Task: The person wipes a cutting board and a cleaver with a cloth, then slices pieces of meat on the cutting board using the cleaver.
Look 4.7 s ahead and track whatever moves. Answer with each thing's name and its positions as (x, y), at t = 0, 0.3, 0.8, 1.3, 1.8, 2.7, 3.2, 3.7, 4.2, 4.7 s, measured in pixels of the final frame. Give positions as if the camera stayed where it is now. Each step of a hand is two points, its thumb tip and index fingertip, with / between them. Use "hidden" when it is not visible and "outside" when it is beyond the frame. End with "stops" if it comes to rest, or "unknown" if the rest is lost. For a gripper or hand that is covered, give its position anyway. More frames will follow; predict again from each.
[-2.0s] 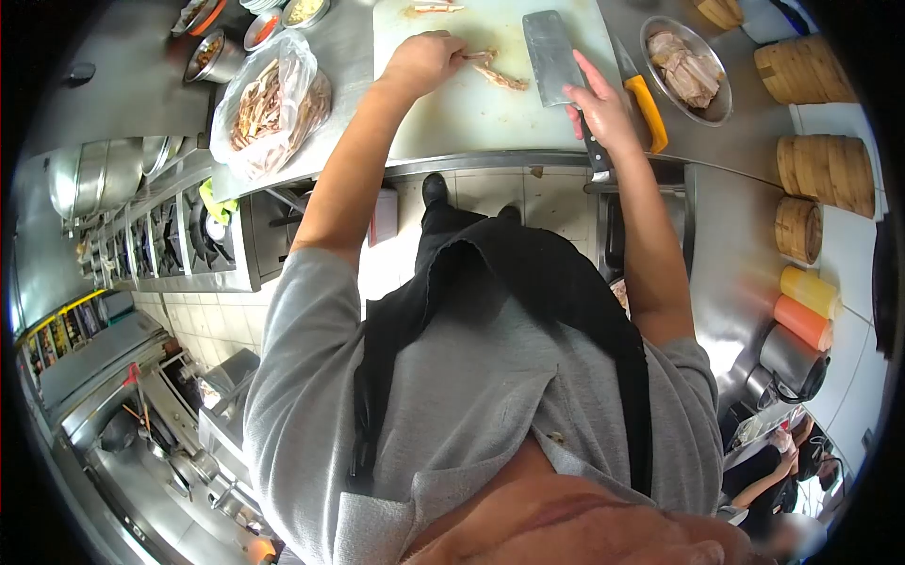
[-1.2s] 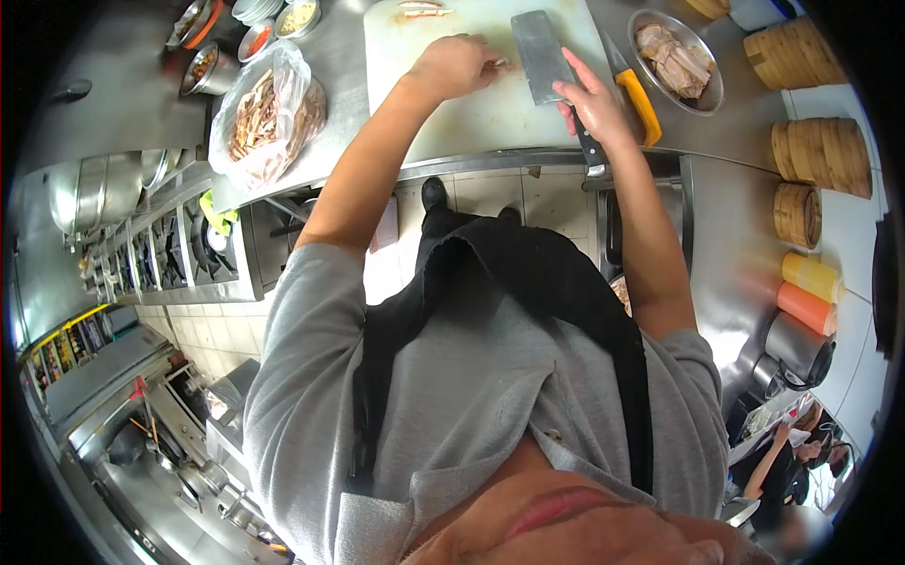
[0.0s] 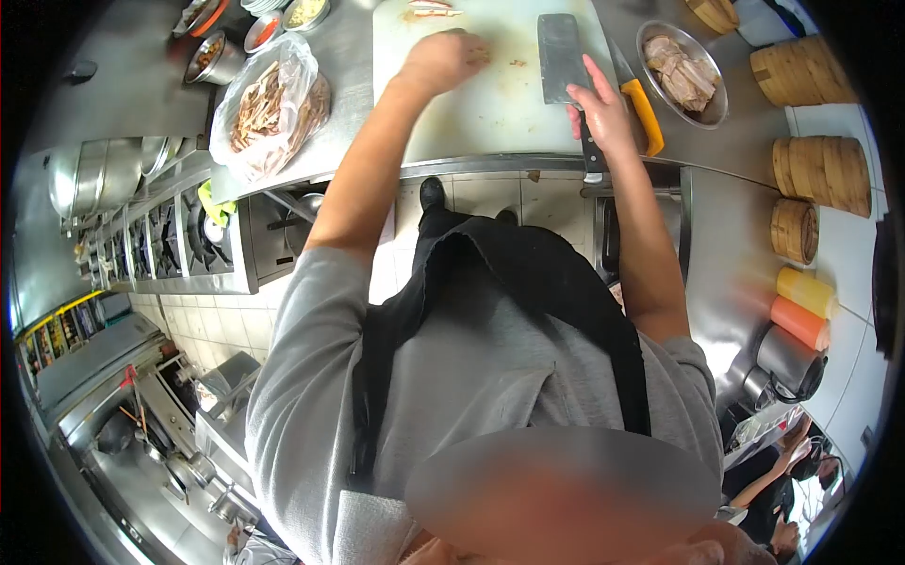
cleaver with black handle: (563, 68) (565, 68) (555, 63) (551, 64) (552, 61) (576, 35) (576, 76) (559, 72) (492, 87) (486, 91)
long slab of cooked pork: hidden hidden hidden hidden hidden (710, 80) (707, 43) (468, 90) stops
left hand: (481, 61)/(479, 47) (514, 62)/(513, 59) (286, 35)/(285, 30) (329, 111)/(322, 108) (282, 106)/(268, 109) (700, 88)/(703, 72) (699, 19)/(701, 19) (454, 81)/(445, 60) (457, 90)/(454, 69) (450, 81)/(445, 72)
right hand: (570, 89)/(580, 60) (571, 86)/(583, 59) (568, 87)/(577, 58) (565, 86)/(573, 57) (564, 92)/(569, 60) (573, 88)/(568, 94) (577, 92)/(590, 61) (570, 99)/(576, 61) (534, 121)/(500, 72) (528, 127)/(494, 80)

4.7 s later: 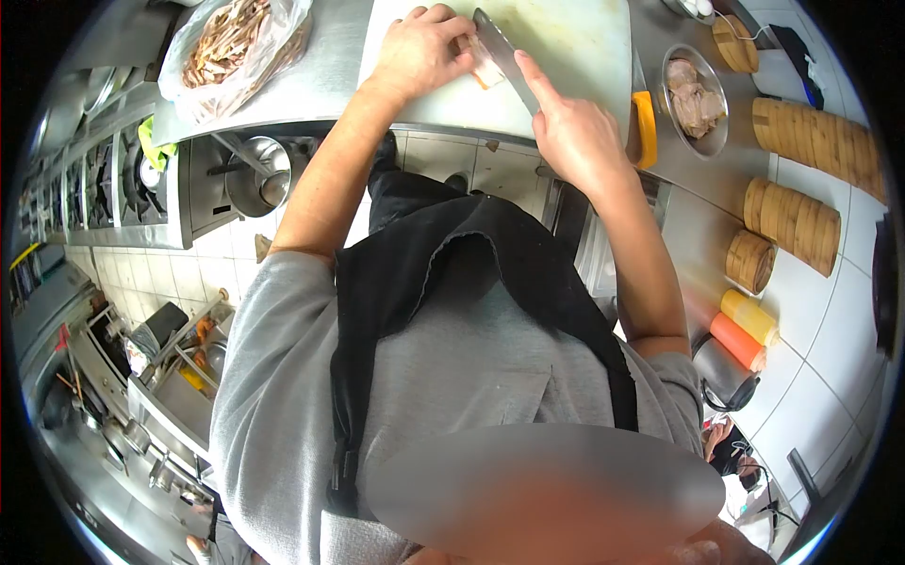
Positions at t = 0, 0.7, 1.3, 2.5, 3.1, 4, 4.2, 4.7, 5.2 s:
cleaver with black handle: (509, 66) (502, 62) (503, 62) (494, 67) (483, 49) (487, 62) (498, 60) (488, 67) (499, 57)
right hand: (544, 117)/(522, 58) (536, 108)/(513, 45) (537, 111)/(519, 48) (526, 120)/(509, 57) (513, 98)/(493, 41) (520, 111)/(496, 52) (523, 94)/(516, 38) (522, 114)/(501, 54) (527, 105)/(518, 44)

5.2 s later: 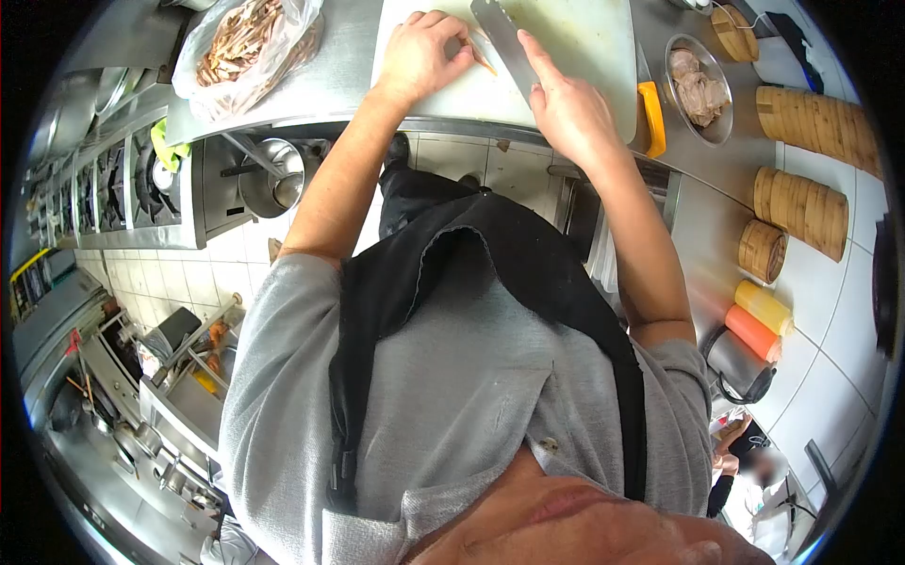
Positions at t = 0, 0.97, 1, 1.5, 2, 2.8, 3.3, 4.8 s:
cleaver with black handle: (508, 49) (516, 54) (516, 53) (534, 31) (591, 54) (586, 51) (590, 54) (612, 36)
long slab of cooked pork: (479, 54) (474, 52) (474, 51) (510, 42) (525, 57) hidden hidden hidden
thin strip of pork rind: hidden hidden hidden (475, 50) (472, 40) (467, 25) (467, 25) hidden
left hand: (466, 51)/(462, 38) (461, 55)/(464, 41) (461, 55)/(465, 42) (458, 48)/(454, 39) (513, 41)/(523, 36) outside (443, 21)/(419, 9) (716, 118)/(720, 103)
right hand: (537, 94)/(525, 36) (545, 89)/(532, 36) (545, 90)/(532, 38) (554, 63)/(550, 13) (591, 79)/(611, 52) (591, 73)/(605, 50) (591, 75)/(607, 51) (594, 84)/(588, 87)

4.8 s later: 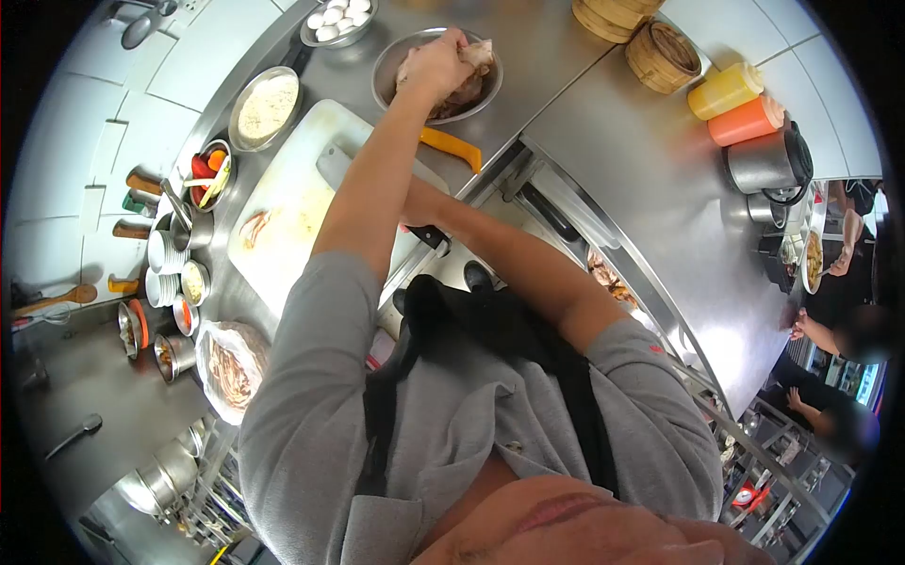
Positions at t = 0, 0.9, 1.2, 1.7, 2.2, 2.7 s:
cleaver with black handle: (339, 169) (352, 193) (336, 242) (321, 278) (310, 287) (293, 242)
short chunk of cooked pork: (477, 55) (291, 257) (302, 268) (306, 276) (303, 283) (300, 284)
left hand: (470, 68)/(458, 52) (298, 273)/(289, 268) (300, 280)/(295, 280) (310, 289)/(292, 278) stops
right hand: (374, 210)/(378, 211) (366, 210)/(360, 170) (366, 250)/(339, 214) (355, 285)/(324, 256) (350, 296)/(316, 271) (327, 236)/(281, 225)

